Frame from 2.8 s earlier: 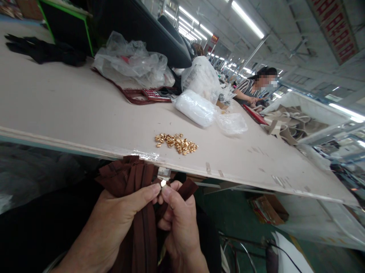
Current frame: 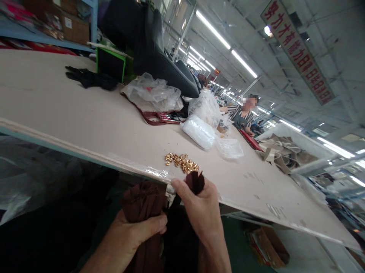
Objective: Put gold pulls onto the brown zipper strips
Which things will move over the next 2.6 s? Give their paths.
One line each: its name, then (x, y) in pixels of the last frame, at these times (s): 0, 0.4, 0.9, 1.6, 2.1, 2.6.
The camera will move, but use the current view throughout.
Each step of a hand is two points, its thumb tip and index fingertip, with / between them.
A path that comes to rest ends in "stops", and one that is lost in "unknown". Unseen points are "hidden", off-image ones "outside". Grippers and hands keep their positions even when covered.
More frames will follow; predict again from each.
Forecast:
large bundle of brown zipper strips: (145, 202) (132, 201) (135, 203) (144, 204) (146, 207) (145, 212)
small bundle of brown zipper strips: (195, 182) (173, 161) (187, 207) (177, 228) (180, 210) (173, 235)
gold zipper pull: hidden hidden hidden (166, 211) (168, 204) (170, 198)
left hand: (170, 213)/(165, 217) (159, 207)/(154, 210) (158, 205)/(160, 216) (166, 214)/(167, 214) (170, 218)/(168, 203) (169, 238)/(169, 218)
right hand: (175, 176)/(181, 189) (167, 164)/(169, 167) (169, 198)/(168, 192) (172, 220)/(163, 209) (174, 201)/(167, 194) (147, 228)/(159, 217)

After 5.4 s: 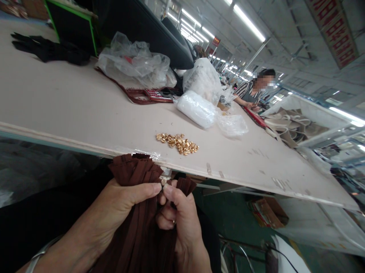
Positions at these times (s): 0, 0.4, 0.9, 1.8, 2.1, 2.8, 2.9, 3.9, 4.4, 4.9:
large bundle of brown zipper strips: (136, 173) (133, 170) (130, 174) (133, 186) (132, 186) (131, 188) (132, 189) (134, 191) (134, 190) (135, 187)
small bundle of brown zipper strips: (186, 186) (188, 184) (185, 187) (208, 169) (187, 152) (185, 208) (182, 217) (182, 216) (181, 219) (177, 202)
gold zipper pull: hidden hidden hidden hidden hidden (159, 200) (158, 203) (161, 198) (160, 197) (162, 190)
left hand: (166, 186)/(163, 186) (165, 179)/(159, 175) (160, 180)/(156, 172) (163, 195)/(158, 197) (160, 195)/(155, 201) (155, 200)/(153, 210) (155, 203)/(154, 211) (160, 199)/(159, 202) (160, 199)/(153, 216) (161, 194)/(160, 200)
right hand: (166, 186)/(170, 194) (167, 184)/(172, 192) (170, 174)/(171, 189) (184, 163)/(188, 174) (179, 151)/(183, 160) (164, 196)/(159, 197) (162, 202)/(156, 200) (162, 206)/(157, 203) (166, 199)/(155, 193) (166, 189)/(157, 179)

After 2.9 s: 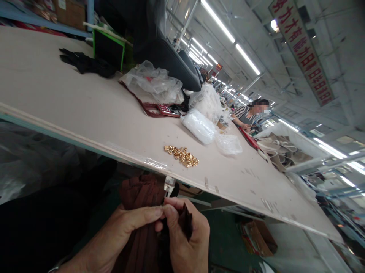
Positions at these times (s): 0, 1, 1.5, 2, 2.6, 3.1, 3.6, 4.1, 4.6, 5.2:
large bundle of brown zipper strips: (143, 193) (143, 195) (144, 194) (145, 192) (146, 202) (134, 194) (136, 195) (138, 196) (134, 194) (139, 181)
small bundle of brown zipper strips: (185, 221) (185, 222) (184, 225) (180, 209) (176, 223) (186, 220) (176, 242) (181, 234) (177, 240) (190, 203)
gold zipper pull: (164, 209) (166, 204) (165, 203) (167, 197) (169, 190) stops
left hand: (162, 207)/(158, 216) (166, 205)/(164, 208) (165, 204)/(158, 220) (168, 200)/(165, 206) (165, 235)/(174, 205) (159, 207)/(159, 196) unknown
right hand: (169, 207)/(163, 205) (167, 211)/(163, 208) (171, 205)/(162, 199) (171, 196)/(164, 186) (147, 224)/(160, 216) (160, 216)/(160, 208) (166, 230)/(159, 226) (170, 217)/(167, 215) (167, 219)/(164, 218) (173, 198)/(173, 207)

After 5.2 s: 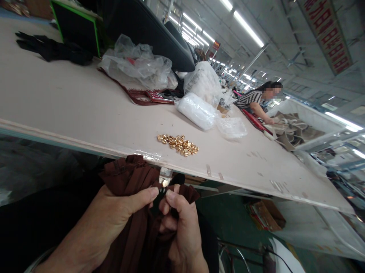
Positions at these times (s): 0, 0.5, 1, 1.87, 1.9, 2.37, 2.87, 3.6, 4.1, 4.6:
large bundle of brown zipper strips: (129, 177) (132, 174) (133, 176) (139, 171) (140, 172) (133, 186) (128, 184) (129, 187) (125, 195) (120, 190)
small bundle of brown zipper strips: (189, 194) (187, 190) (190, 190) (175, 168) (175, 171) (199, 161) (184, 154) (171, 219) (187, 196) (184, 210)
left hand: (161, 187)/(158, 181) (163, 186)/(156, 189) (166, 180)/(164, 182) (168, 178)/(162, 165) (168, 180)/(162, 167) (161, 193)/(156, 199) (158, 193)/(152, 196) (153, 197)/(148, 205) (156, 215)/(156, 204) (152, 200)/(146, 190)
right hand: (169, 191)/(172, 200) (167, 188)/(170, 196) (171, 181)/(169, 194) (165, 167)/(160, 169) (165, 170)/(160, 172) (185, 156)/(185, 161) (176, 151)/(179, 157) (167, 200)/(150, 194) (156, 197)/(162, 189) (159, 205)/(159, 207)

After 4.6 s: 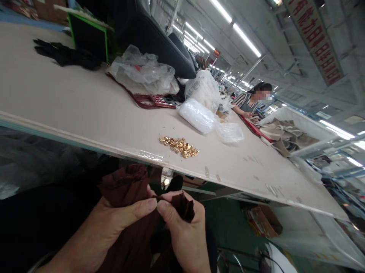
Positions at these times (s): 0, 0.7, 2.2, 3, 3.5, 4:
large bundle of brown zipper strips: (125, 186) (130, 189) (136, 173) (135, 173) (135, 174) (135, 170)
small bundle of brown zipper strips: (184, 206) (184, 217) (185, 190) (185, 186) (188, 185) (180, 164)
left hand: (155, 196)/(149, 187) (159, 198)/(153, 191) (167, 189)/(163, 190) (166, 182)/(158, 183) (167, 180)/(162, 176) (166, 177)/(160, 171)
right hand: (161, 201)/(161, 204) (163, 205)/(164, 206) (168, 188)/(167, 197) (169, 184)/(168, 196) (171, 179)/(168, 180) (175, 162)/(174, 166)

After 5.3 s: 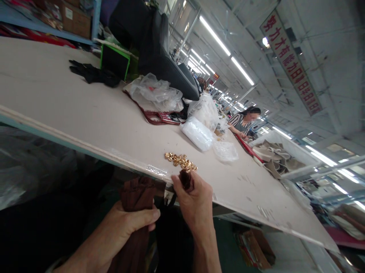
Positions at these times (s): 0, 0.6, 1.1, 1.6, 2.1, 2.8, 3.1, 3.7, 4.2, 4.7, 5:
large bundle of brown zipper strips: (137, 195) (138, 197) (145, 206) (147, 207) (135, 197) (138, 188) (143, 187) (147, 184) (146, 182) (144, 186) (143, 185)
small bundle of brown zipper strips: (186, 180) (181, 214) (183, 216) (188, 216) (182, 226) (187, 212) (186, 207) stops
left hand: (161, 207)/(155, 211) (159, 210)/(154, 214) (171, 225)/(171, 216) (173, 229)/(172, 213) (162, 209)/(153, 204) (167, 204)/(163, 202) (174, 203)/(172, 199) (175, 203)/(168, 206) (171, 195)/(165, 191) (171, 197)/(165, 186) (171, 195)/(163, 186)
right hand: (175, 177)/(179, 186) (170, 203)/(166, 206) (155, 216)/(161, 213) (166, 214)/(168, 217) (162, 220)/(162, 223) (175, 208)/(166, 222) (173, 206)/(171, 215) (171, 203)/(168, 214) (174, 199)/(168, 212) (174, 197)/(171, 208) (170, 202)/(167, 212)

